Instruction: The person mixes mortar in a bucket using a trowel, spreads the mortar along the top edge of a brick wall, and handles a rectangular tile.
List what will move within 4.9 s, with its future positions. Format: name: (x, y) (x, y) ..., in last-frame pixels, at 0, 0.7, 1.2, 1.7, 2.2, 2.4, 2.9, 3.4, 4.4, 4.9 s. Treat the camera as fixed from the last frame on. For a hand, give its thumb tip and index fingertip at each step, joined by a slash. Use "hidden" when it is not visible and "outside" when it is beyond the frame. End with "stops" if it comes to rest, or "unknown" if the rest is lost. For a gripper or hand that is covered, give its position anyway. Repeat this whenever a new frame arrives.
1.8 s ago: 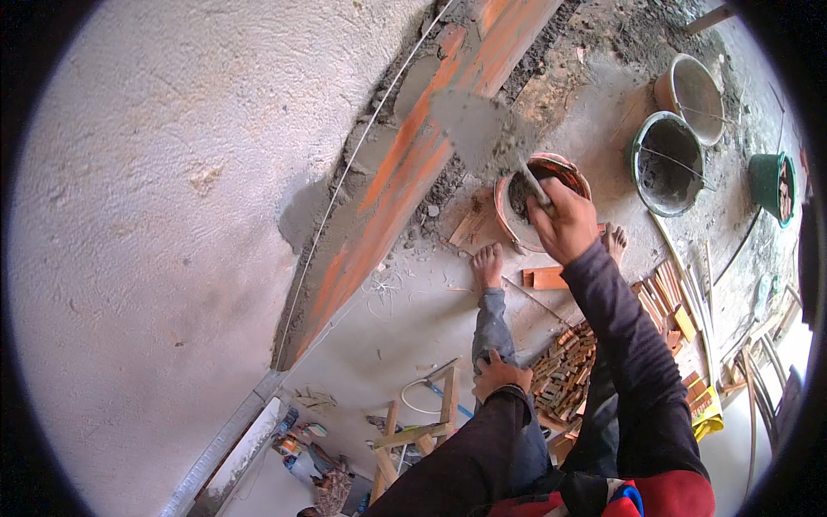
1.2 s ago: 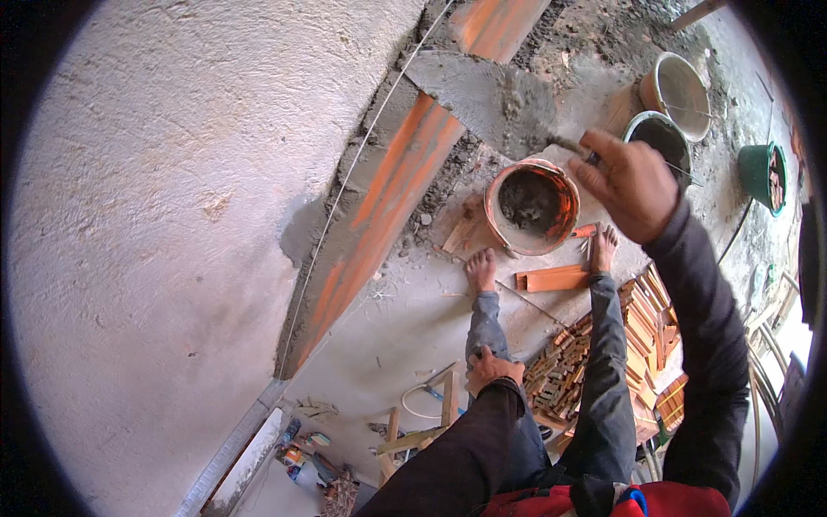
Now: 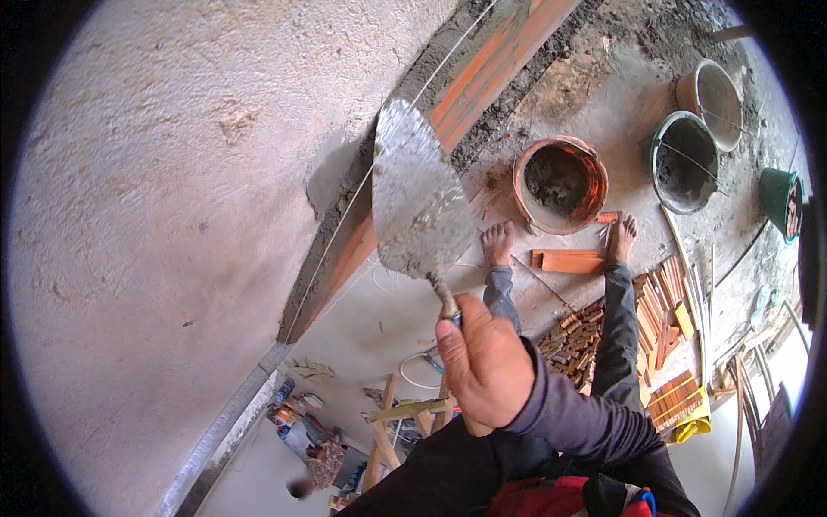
pointed steel trowel with wooden handle: (424, 230) (473, 147) (471, 127) (570, 118) (581, 184) (584, 182) (586, 212) (582, 224) (524, 50) (602, 49)
left hand: (525, 350)/(493, 330) (530, 350)/(497, 331) (530, 349)/(499, 329) (526, 349)/(496, 330) (527, 253)/(509, 237) (522, 210)/(523, 209) (536, 207)/(536, 213) (505, 229)/(511, 226) (521, 352)/(491, 321) (530, 346)/(490, 318)
right hand: (442, 333)/(453, 322) (522, 194)/(536, 175) (529, 169)/(541, 157) (597, 181)/(597, 177) (620, 193)/(622, 190) (606, 181)/(608, 181) (617, 205)/(611, 202) (606, 255)/(603, 240) (521, 148)/(541, 121) (652, 148)/(657, 131)

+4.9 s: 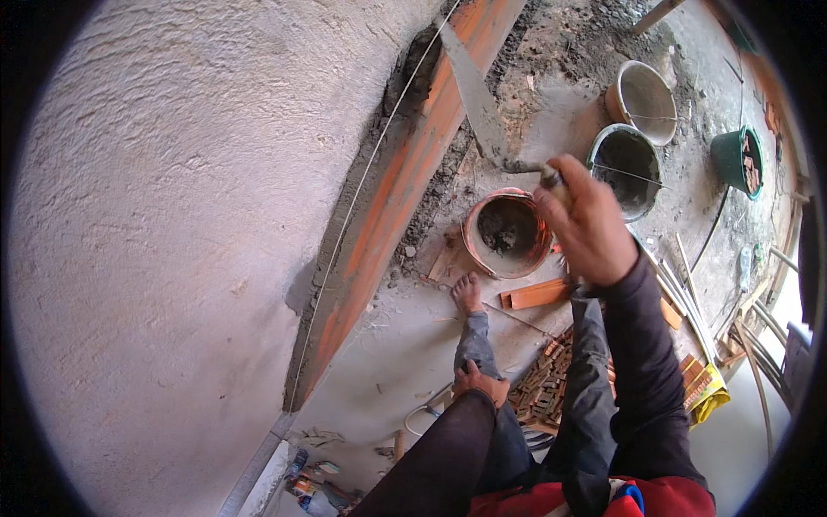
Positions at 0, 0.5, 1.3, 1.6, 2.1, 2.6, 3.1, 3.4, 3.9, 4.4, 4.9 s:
pointed steel trowel with wooden handle: (488, 129) (447, 166) (479, 117) (485, 132) (506, 61) (534, 46) (520, 84) (498, 62) (427, 150) (482, 103) (436, 198)
right hand: (544, 204)/(551, 184) (494, 234)/(502, 222) (511, 170)/(515, 158) (558, 166)/(571, 161) (579, 59)/(601, 60) (600, 50)/(616, 55) (581, 113)/(588, 116) (541, 104)/(550, 108) (466, 203)/(474, 208) (518, 159)/(524, 173) (464, 267)/(483, 269)

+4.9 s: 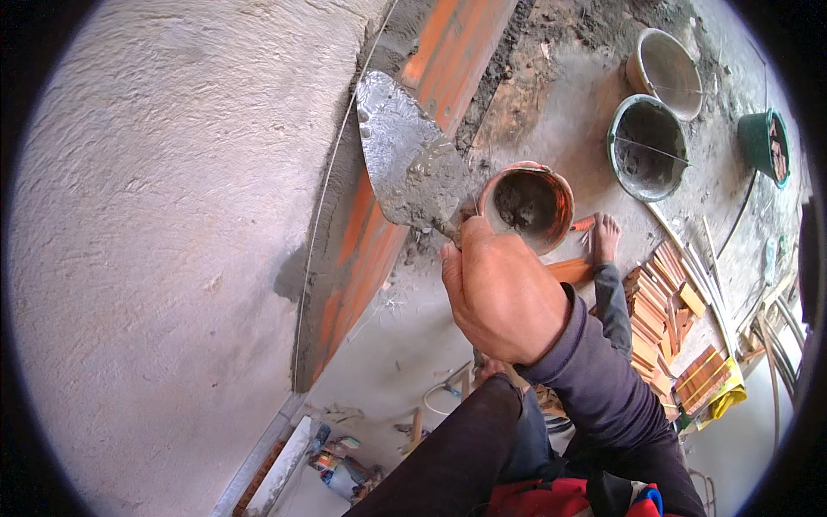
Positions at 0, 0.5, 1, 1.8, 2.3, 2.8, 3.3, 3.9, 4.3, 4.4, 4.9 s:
pointed steel trowel with wooden handle: (420, 178) (452, 141) (407, 172) (563, 202) (569, 188) (571, 223) (552, 242) (546, 135) (478, 14) (461, 14) (467, 76)
orange mortar bucket: (525, 207) (525, 207) (525, 207) (525, 207) (538, 206) (549, 203) (541, 202) (533, 200) stops
left hand: (520, 370)/(489, 347) (523, 366)/(489, 346) (524, 366)/(490, 347) (480, 236)/(466, 237) (511, 198)/(512, 199) (517, 195)/(520, 195) (491, 202)/(497, 196) (467, 298)/(455, 280) unknown
right hand: (451, 254)/(476, 255) (495, 214)/(501, 214) (456, 205)/(468, 205) (606, 236)/(602, 225) (596, 174)/(598, 174) (609, 213)/(599, 209) (589, 262)/(586, 253) (573, 211)/(575, 203) (501, 97)/(509, 89) (478, 94)/(493, 78) (488, 145)/(509, 125)

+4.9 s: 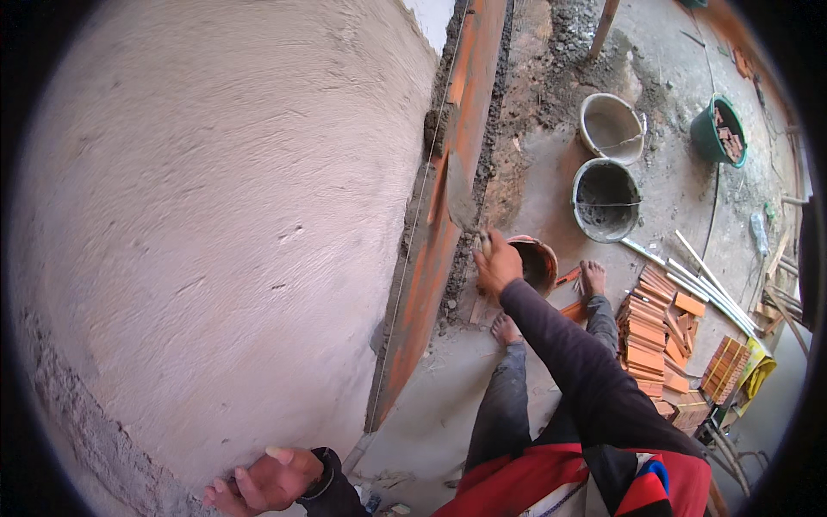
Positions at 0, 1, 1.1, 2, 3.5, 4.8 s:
pointed steel trowel with wooden handle: (461, 204) (451, 195) (450, 195) (490, 109) (499, 101) (469, 132)
left hand: (269, 451)/(233, 468) (255, 419)/(209, 445) (256, 420)/(208, 446) (247, 422)/(202, 456) (248, 415)/(205, 455) (249, 422)/(195, 466)
right hand: (480, 245)/(490, 230) (480, 238)/(488, 229) (479, 238)/(487, 229) (528, 126)/(539, 128) (535, 106)/(542, 107) (479, 175)/(479, 160)

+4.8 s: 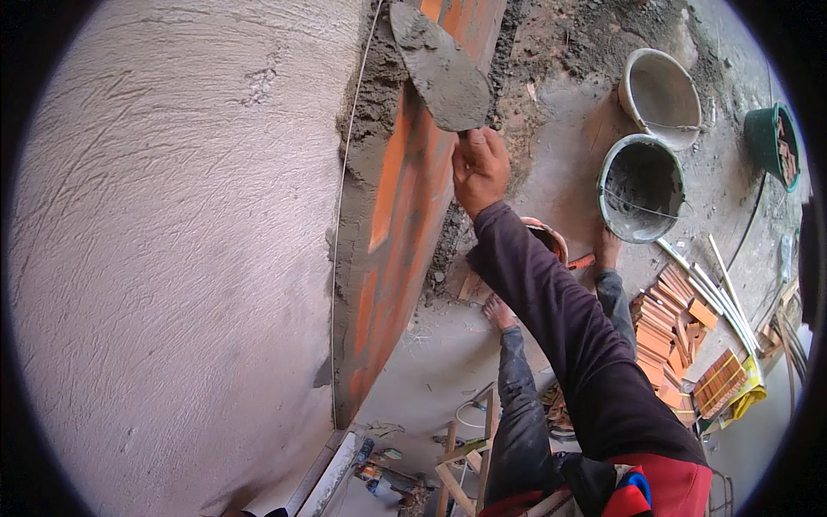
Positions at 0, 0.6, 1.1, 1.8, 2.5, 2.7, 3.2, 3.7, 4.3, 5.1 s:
pointed steel trowel with wooden handle: (451, 85) (410, 222) (461, 151) (445, 120) (409, 178) (426, 236) (529, 264) (495, 275) (536, 263) (506, 288)
left hand: (197, 514)/outside outside outside (192, 515)/outside outside outside (465, 321)/(447, 317) (495, 292)/(492, 291) (496, 293)/(493, 292) (480, 302)/(473, 301)
right hand: (464, 151)/(464, 129) (447, 291)/(459, 306) (508, 190)/(523, 186) (498, 150)/(507, 167) (469, 220)/(480, 235) (480, 259)/(491, 266) (584, 285)/(581, 275) (529, 307)/(534, 302) (555, 266)/(561, 266) (549, 301)/(546, 297)

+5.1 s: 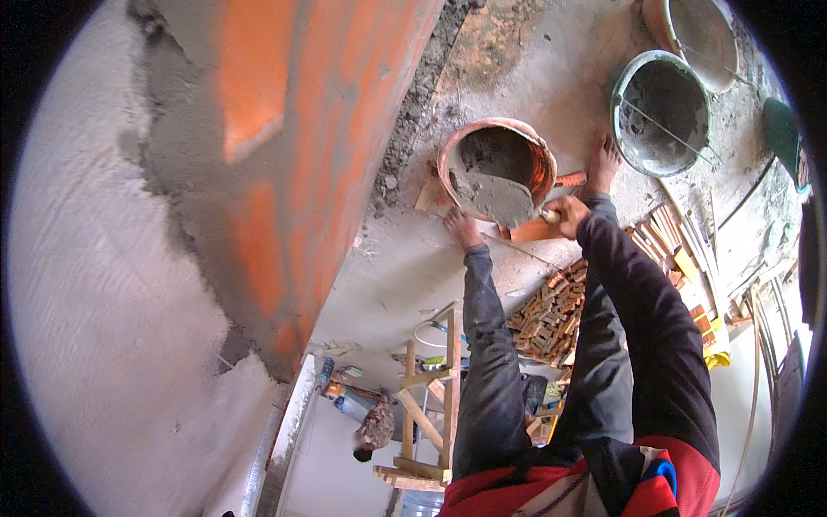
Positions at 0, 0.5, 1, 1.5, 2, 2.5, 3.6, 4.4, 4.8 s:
pointed steel trowel with wooden handle: (507, 202) (550, 19) outside outside hidden outside hidden hidden hidden
left hand: (469, 212)/(461, 210) outside (148, 514)/outside (149, 512)/outside (152, 511)/outside (148, 511)/outside (146, 510)/outside (146, 496)/outside (143, 491)/outside
right hand: (556, 228)/(553, 222) (601, 156)/(593, 116) (475, 4)/outside (614, 90)/(635, 31) unknown

